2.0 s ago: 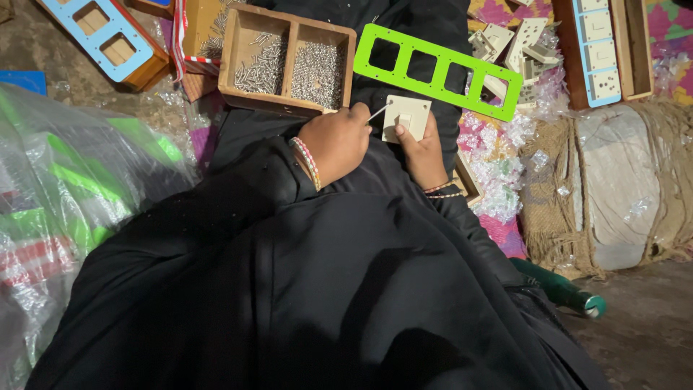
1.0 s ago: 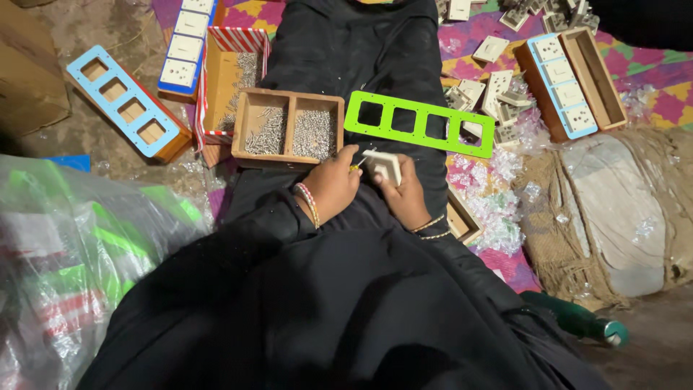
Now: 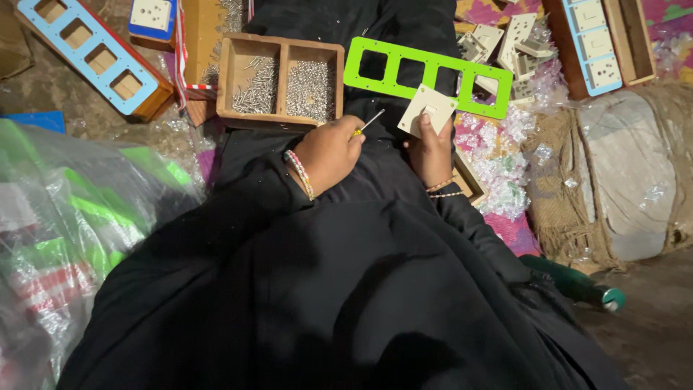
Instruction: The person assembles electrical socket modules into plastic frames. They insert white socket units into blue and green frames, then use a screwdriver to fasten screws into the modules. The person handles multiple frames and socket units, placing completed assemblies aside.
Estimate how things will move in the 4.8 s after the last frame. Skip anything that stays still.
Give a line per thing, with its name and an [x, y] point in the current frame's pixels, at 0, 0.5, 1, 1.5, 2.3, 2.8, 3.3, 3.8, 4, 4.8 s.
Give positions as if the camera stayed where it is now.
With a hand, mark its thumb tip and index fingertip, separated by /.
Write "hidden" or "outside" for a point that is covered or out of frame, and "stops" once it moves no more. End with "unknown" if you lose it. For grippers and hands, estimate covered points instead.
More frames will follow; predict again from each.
yellow-handled screwdriver: [363, 127] [356, 110] [362, 117] [362, 132] [360, 128] [362, 132] [363, 133] [364, 126] [366, 127] [334, 97]
white switch module: [427, 113] [389, 125] [382, 143] [392, 136] [380, 135] [405, 124] [404, 124] [388, 133] [436, 93] [551, 113]
left hand: [362, 135]/[359, 125] [362, 128]/[355, 112] [364, 130]/[360, 115] [363, 140]/[354, 138] [361, 137]/[350, 133] [362, 143]/[351, 141] [361, 145]/[350, 144] [362, 139]/[349, 138] [365, 136]/[357, 131] [348, 98]/[344, 86]
right hand: [427, 114]/[430, 104] [389, 137]/[395, 116] [380, 147]/[382, 130] [398, 132]/[397, 121] [379, 143]/[381, 132] [419, 122]/[418, 110] [414, 127]/[414, 114] [387, 144]/[388, 129] [440, 101]/[445, 91] [562, 112]/[561, 109]

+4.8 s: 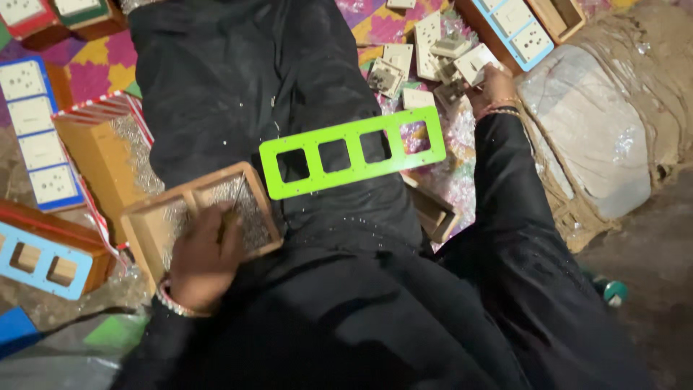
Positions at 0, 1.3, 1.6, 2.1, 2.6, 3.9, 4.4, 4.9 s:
yellow-handled screwdriver: [225, 225] [228, 202] [230, 196] [234, 197] [236, 196] [225, 197] [225, 200] [236, 210]
white switch module: hidden hidden hidden [423, 81] [428, 67] hidden hidden hidden
left hand: [240, 219]/[231, 202] [239, 207]/[232, 193] [239, 205]/[229, 193] [243, 204]/[236, 195] [245, 204]/[237, 193] [232, 206]/[229, 187] [232, 210]/[225, 191] [242, 224]/[232, 207]
right hand: [489, 61]/[486, 56] [449, 85]/[454, 77] [436, 85]/[440, 81] [401, 85]/[413, 80] [436, 73]/[435, 72] unknown

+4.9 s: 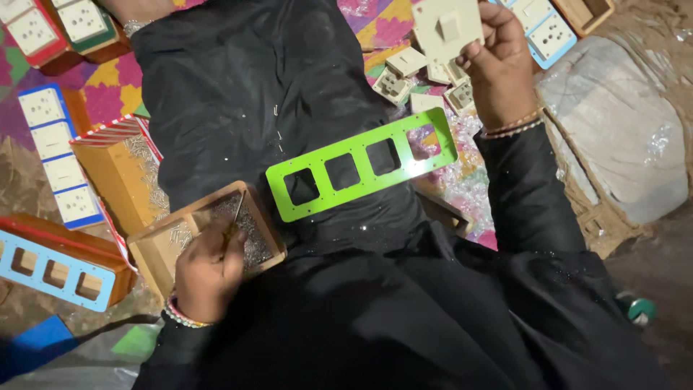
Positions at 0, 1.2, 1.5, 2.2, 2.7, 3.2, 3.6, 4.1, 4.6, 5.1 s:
yellow-handled screwdriver: [234, 221] [288, 285] [286, 286] [287, 290] [297, 278] [292, 279] [283, 278] [292, 286] [300, 292] [294, 285]
white switch module: [447, 26] [337, 298] [329, 296] [342, 231] [340, 232] [332, 251] [311, 278] [330, 243] [328, 235] [324, 252]
left hand: [240, 234]/[229, 218] [317, 303]/[313, 286] [311, 302]/[305, 293] [293, 302]/[285, 282] [295, 294]/[292, 277] [295, 288]/[284, 274] [290, 284]/[277, 269] [298, 294]/[281, 271] [301, 302]/[291, 292] [299, 290]/[287, 283]
right hand: [468, 43]/[477, 13] [359, 289]/[348, 272] [349, 285]/[333, 256] [342, 238]/[339, 213] [341, 240]/[343, 220] [336, 260]/[336, 251] [326, 284]/[319, 275] [335, 250]/[336, 235] [330, 240]/[334, 223] [330, 258]/[332, 246]

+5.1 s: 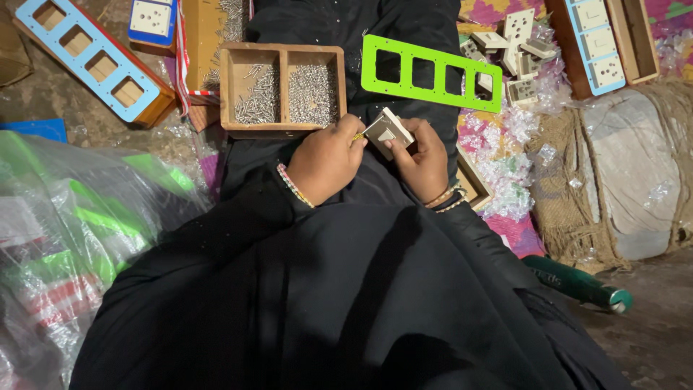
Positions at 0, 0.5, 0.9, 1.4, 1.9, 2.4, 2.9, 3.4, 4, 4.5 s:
yellow-handled screwdriver: [363, 133] [372, 127] [371, 125] [378, 138] [377, 132] [373, 134] [375, 129] [368, 124] [381, 143] [381, 142]
white switch module: [388, 133] [382, 136] [396, 126] [394, 118] [382, 124] [387, 126] [384, 130] [391, 125] [390, 121] [384, 124]
left hand: [364, 139]/[358, 128] [370, 137]/[369, 109] [370, 137]/[371, 115] [374, 149]/[372, 137] [373, 145]/[371, 130] [371, 145]/[369, 101] [372, 141]/[374, 97] [368, 136]/[367, 103] [380, 151]/[376, 140] [378, 151]/[370, 141]
right hand: [389, 142]/[399, 129] [373, 149]/[397, 113] [384, 136]/[397, 112] [396, 126]/[390, 120] [380, 135]/[382, 118] [379, 138]/[399, 113] [374, 144]/[393, 114] [382, 138]/[394, 111] [383, 134]/[393, 110] [376, 138]/[385, 114]

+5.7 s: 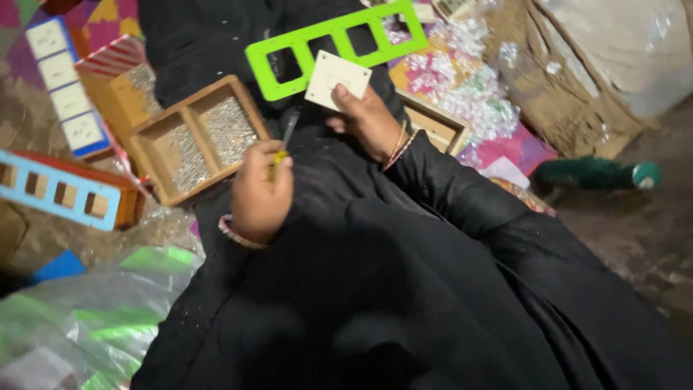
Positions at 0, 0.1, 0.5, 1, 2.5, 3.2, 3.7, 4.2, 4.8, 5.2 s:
green four-slot plastic frame: [337, 49] [337, 49] [337, 49] [337, 49] [337, 49] [337, 49] [343, 66] [286, 94] [248, 62] [251, 61]
yellow-handled screwdriver: [284, 146] [281, 141] [312, 156] hidden hidden hidden hidden hidden hidden hidden
white switch module: [338, 81] [340, 95] [340, 119] [485, 60] [421, 83] [409, 96] stops
left hand: [287, 160]/[277, 144] [287, 155]/[275, 134] [319, 165]/[308, 135] [322, 174]/[315, 149] [318, 181]/[313, 161] [317, 179]/[313, 160] [276, 148]/[249, 120] [256, 163]/[208, 96] [233, 119]/[179, 86] [235, 123]/[177, 85]
right hand: [336, 91]/[325, 89] [348, 103]/[321, 97] [348, 123]/[326, 112] [484, 54]/[476, 54] [421, 85]/[434, 69] [431, 49]/[425, 47] [419, 53]/[412, 41] [369, 66]/[360, 54] [419, 26]/[418, 23] [411, 6]/outside

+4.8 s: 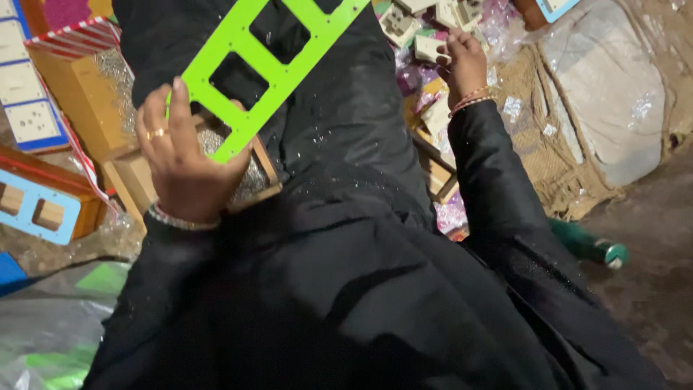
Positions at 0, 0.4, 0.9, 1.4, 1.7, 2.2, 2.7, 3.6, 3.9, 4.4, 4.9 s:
green four-slot plastic frame: [265, 56] [267, 54] [273, 66] [264, 67] [273, 99] [280, 159] [294, 180] [338, 204] [345, 199] [344, 210] [355, 190]
white five-pin socket module: hidden outside outside [456, 13] [371, 87] [253, 189] [244, 228] [265, 222] [264, 220] [265, 227] [269, 206]
left hand: [243, 131]/[181, 89] [243, 134]/[179, 88] [255, 150]/[191, 96] [252, 145]/[192, 98] [259, 179]/[191, 124] [268, 213]/[216, 182] [265, 233]/[216, 205] [282, 243]/[262, 194] [281, 250]/[261, 199] [271, 245]/[261, 200] [272, 221]/[246, 163]
right hand: [451, 36]/[449, 30] outside outside [476, 32]/[478, 31] [396, 100]/[395, 91] [286, 184]/[287, 172] [296, 231]/[276, 185] [304, 224]/[284, 186] [308, 219]/[287, 182] [319, 220]/[289, 188] [331, 203]/[295, 161]

